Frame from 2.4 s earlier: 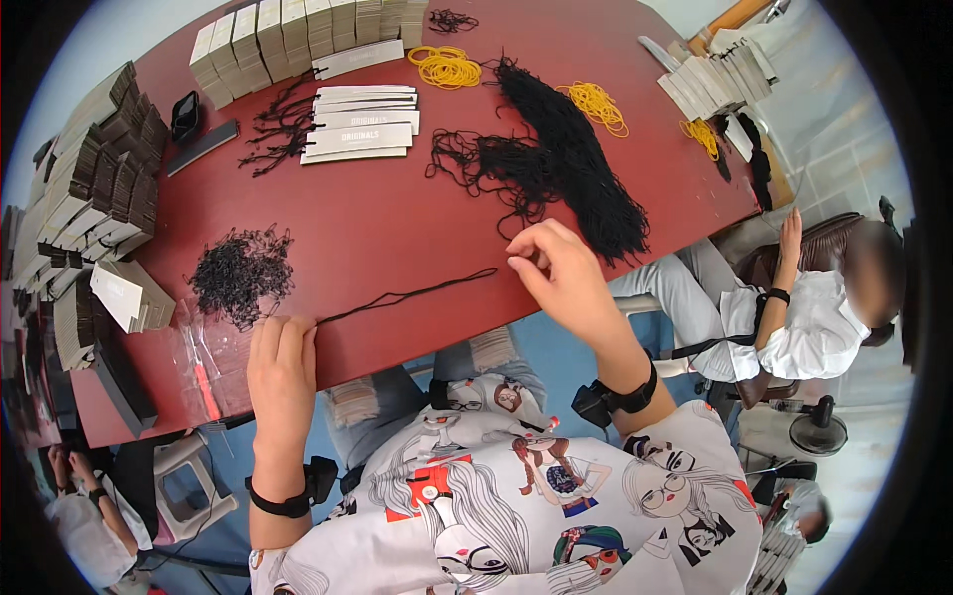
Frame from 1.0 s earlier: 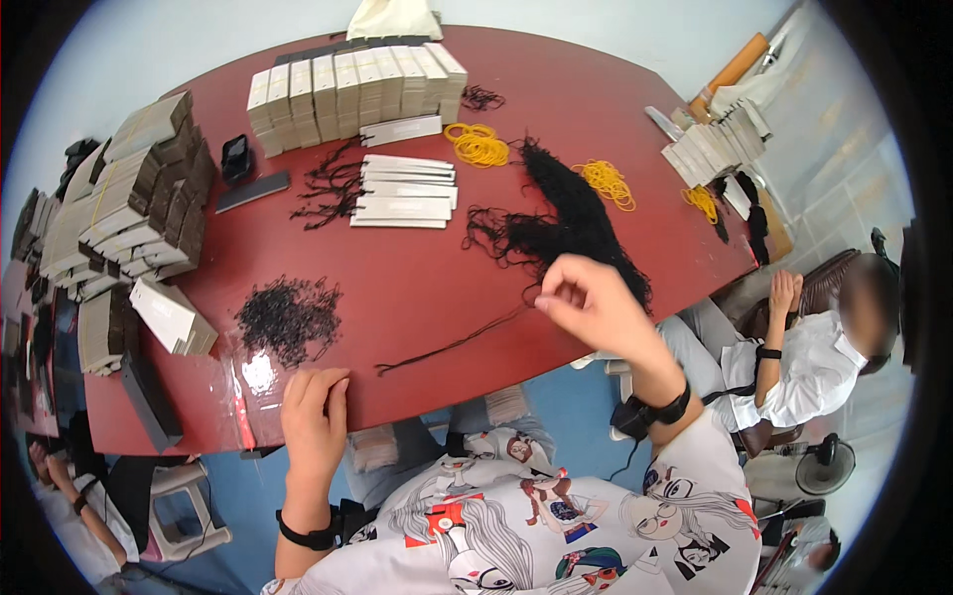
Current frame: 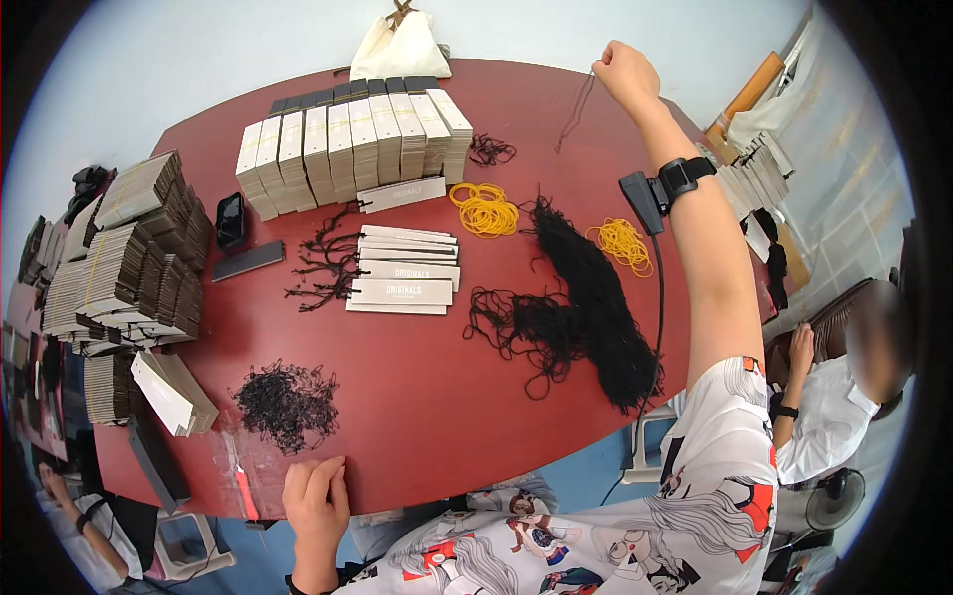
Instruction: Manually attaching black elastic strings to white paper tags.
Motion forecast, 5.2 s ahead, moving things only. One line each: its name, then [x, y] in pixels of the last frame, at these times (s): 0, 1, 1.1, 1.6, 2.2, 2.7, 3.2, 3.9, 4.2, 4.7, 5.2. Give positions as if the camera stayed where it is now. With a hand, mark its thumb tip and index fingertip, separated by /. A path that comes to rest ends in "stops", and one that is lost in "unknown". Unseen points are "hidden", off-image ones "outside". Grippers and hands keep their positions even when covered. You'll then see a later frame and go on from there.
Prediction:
black looped string: [576, 110] [533, 168] stops
black elastic string: hidden hidden hidden hidden [606, 191] [599, 109] [378, 444] [375, 460] [445, 418] [407, 437] [382, 437]
left hand: [337, 472]/[337, 465] [338, 471]/[337, 464] [339, 470]/[339, 463] [338, 464]/[338, 458] [326, 468]/[332, 459] [331, 469]/[340, 459] [343, 459]/[351, 441] [300, 456]/[295, 441] [319, 474]/[319, 465] [314, 481]/[319, 473] [315, 486]/[326, 477]
right hand: [602, 66]/[609, 64] [509, 250]/[515, 237] [509, 279]/[521, 268] [507, 277]/[513, 267] [605, 102]/[613, 101] [620, 66]/[623, 74] [389, 425]/[402, 410] [397, 429]/[404, 424] [492, 418]/[504, 404] [437, 444]/[446, 437] [384, 440]/[390, 434]

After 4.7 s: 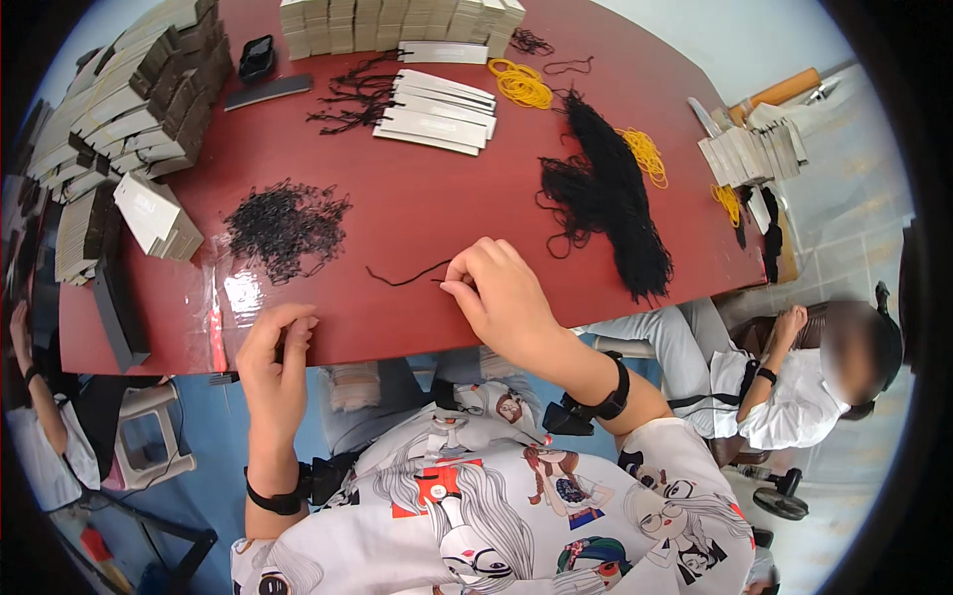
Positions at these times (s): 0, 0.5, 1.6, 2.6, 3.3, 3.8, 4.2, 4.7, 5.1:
black elastic string: [417, 275] [387, 274] [383, 324] [387, 303] [378, 281] [366, 284] [367, 289] [398, 315] [399, 310]
left hand: [300, 323]/[307, 312] [300, 329]/[316, 316] [371, 333]/[367, 320] [360, 303]/[356, 296] [347, 299]/[340, 300] [352, 302]/[341, 301] [355, 309]/[346, 308] [367, 308]/[363, 290] [356, 279]/[356, 275]
right hand: [449, 287]/[460, 279] [389, 279]/[397, 271] [391, 329]/[380, 326] [389, 279]/[392, 276] [400, 290]/[409, 288] [394, 306]/[399, 293] [394, 296]/[395, 286] [407, 291]/[397, 286] [387, 273]/[388, 261]

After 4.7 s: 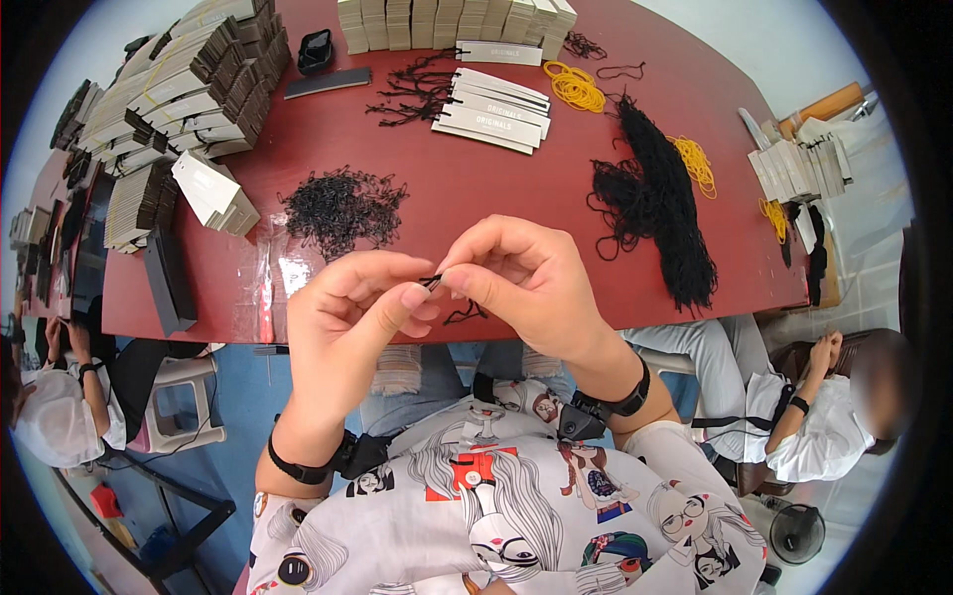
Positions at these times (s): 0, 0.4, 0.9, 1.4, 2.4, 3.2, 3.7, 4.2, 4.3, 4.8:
black elastic string: [447, 297] [448, 293] [409, 241] [426, 266] [413, 253] [414, 263] [375, 353] [376, 358] [425, 277] [405, 280]
small black safety pin: hidden hidden hidden hidden hidden [422, 275] [425, 286] [429, 294] [432, 294] [417, 285]
left hand: [418, 288]/[415, 272] [409, 260]/[409, 258] [398, 247]/[395, 247] [419, 267]/[421, 255] [403, 256]/[407, 254] [401, 270]/[402, 260] [395, 266]/[410, 259] [404, 279]/[417, 271] [406, 282]/[418, 273] [395, 287]/[395, 272]
right hand: [457, 275]/[448, 270] [440, 257]/[441, 246] [424, 234]/[411, 257] [439, 268]/[440, 263] [424, 264]/[425, 246] [426, 263]/[424, 259] [446, 257]/[424, 245] [458, 267]/[436, 260] [456, 269]/[437, 265] [430, 282]/[419, 267]

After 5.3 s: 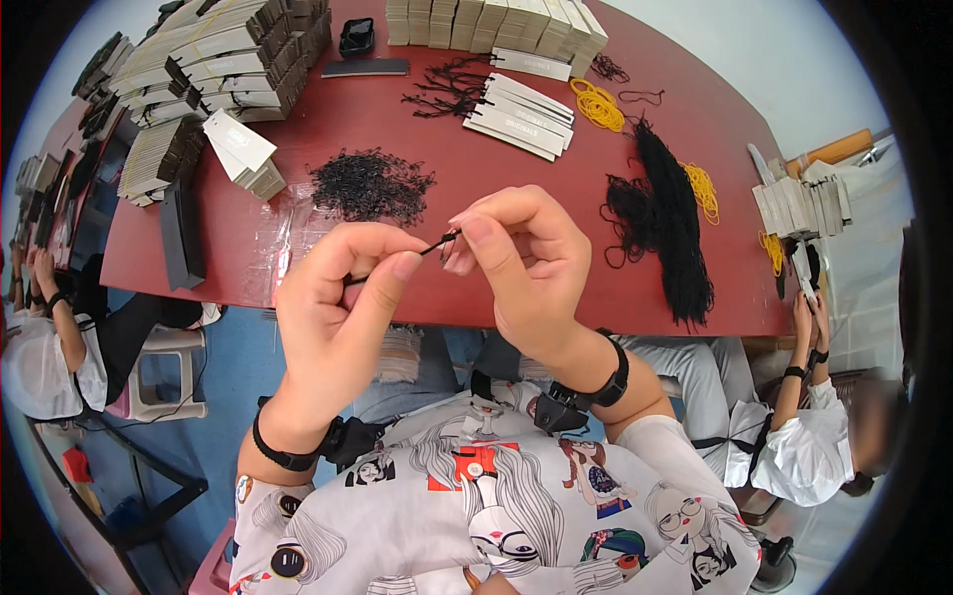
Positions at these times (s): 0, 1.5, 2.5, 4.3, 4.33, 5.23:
black elastic string: [426, 250] [282, 381] [290, 320] [356, 292] [367, 285] [455, 233]
white paper tag: hidden [309, 334] [316, 322] [363, 337] [370, 332] [425, 220]
left hand: [405, 264]/[405, 246] [277, 386]/[273, 380] [293, 326]/[289, 312] [305, 325]/[318, 314] [309, 318]/[322, 308] [408, 274]/[388, 202]
right hand: [469, 225]/[463, 221] [328, 349]/[341, 336] [338, 342]/[334, 319] [380, 274]/[383, 284] [402, 256]/[402, 273] [456, 259]/[440, 202]

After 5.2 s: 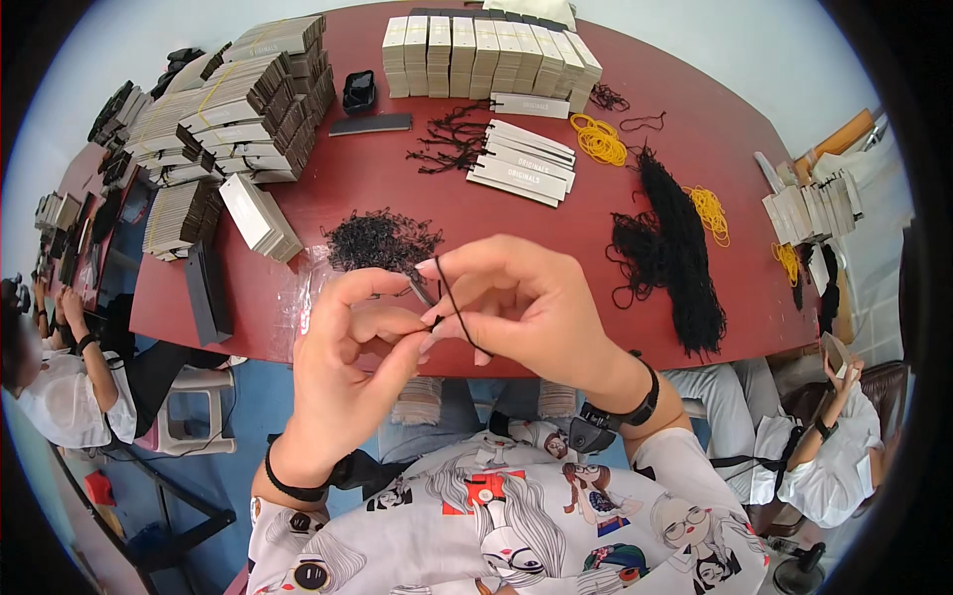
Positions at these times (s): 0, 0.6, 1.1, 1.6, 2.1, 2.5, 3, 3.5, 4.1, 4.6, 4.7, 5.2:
black elastic string: [451, 302] [475, 270] [372, 297] [447, 165] hidden hidden hidden hidden hidden hidden hidden hidden
white paper tag: [423, 292] [456, 381] [462, 329] [498, 178] hidden hidden hidden hidden hidden hidden hidden hidden
bunch of strung white tags: [524, 164] [524, 164] [524, 164] [524, 164] [514, 169] [510, 157] [513, 162] [510, 176] [532, 109] [513, 116] [509, 114] [524, 115]
left hand: [412, 341]/[388, 278] [458, 358]/[461, 303] [378, 285]/[395, 278] [419, 133]/[415, 129] [471, 192]/[472, 161] [475, 177]/[466, 147] [479, 184]/[464, 141] [488, 213]/[475, 135] [461, 129]/[458, 110] [423, 121]/[404, 99] [399, 123]/[386, 100] [385, 286]/[379, 272]
right hand: [454, 326]/[434, 276] [515, 186]/[534, 175] [485, 334]/[486, 316] [513, 188]/[524, 174] [506, 214]/[521, 185] [507, 191]/[522, 161] [508, 191]/[515, 146] [506, 201]/[513, 158] [537, 134]/[538, 92] [519, 133]/[524, 98] [515, 127]/[518, 94] [549, 110]/[557, 84]

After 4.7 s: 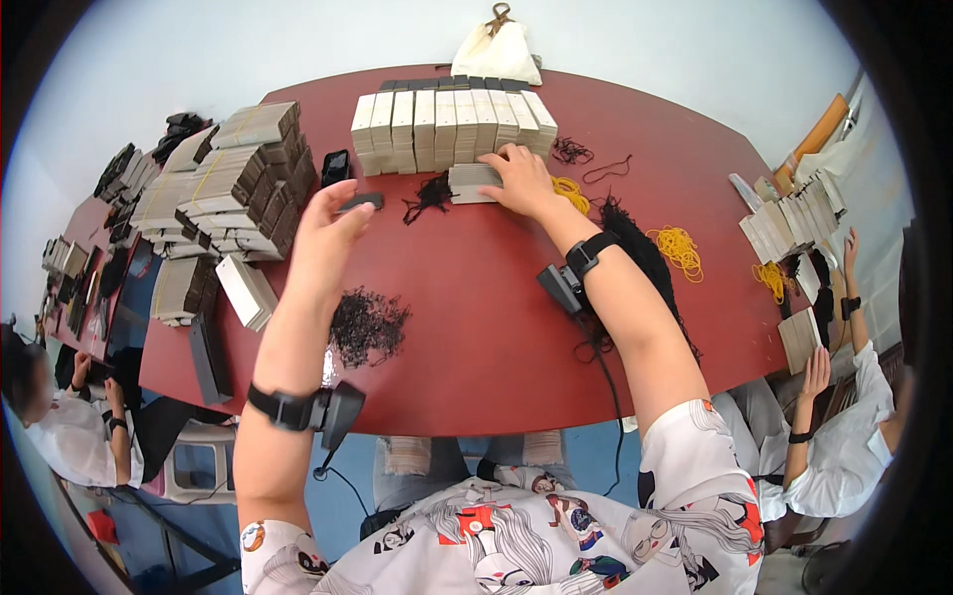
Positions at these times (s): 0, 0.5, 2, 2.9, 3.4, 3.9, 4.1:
black elastic string: hidden hidden [490, 229] [491, 345] [465, 327] [454, 332] [442, 331]
left hand: [366, 211]/[356, 187] [366, 353]/[360, 341] [340, 344]/[342, 340] [352, 341]/[352, 340] [360, 346]/[359, 342] [360, 346]/[366, 341] [374, 354]/[386, 346]
right hand: [484, 194]/[485, 162] [510, 178]/[516, 150] [576, 176]/[577, 162] [557, 426]/[547, 419] [478, 340]/[487, 334] [464, 334]/[472, 327] [452, 334]/[459, 330]

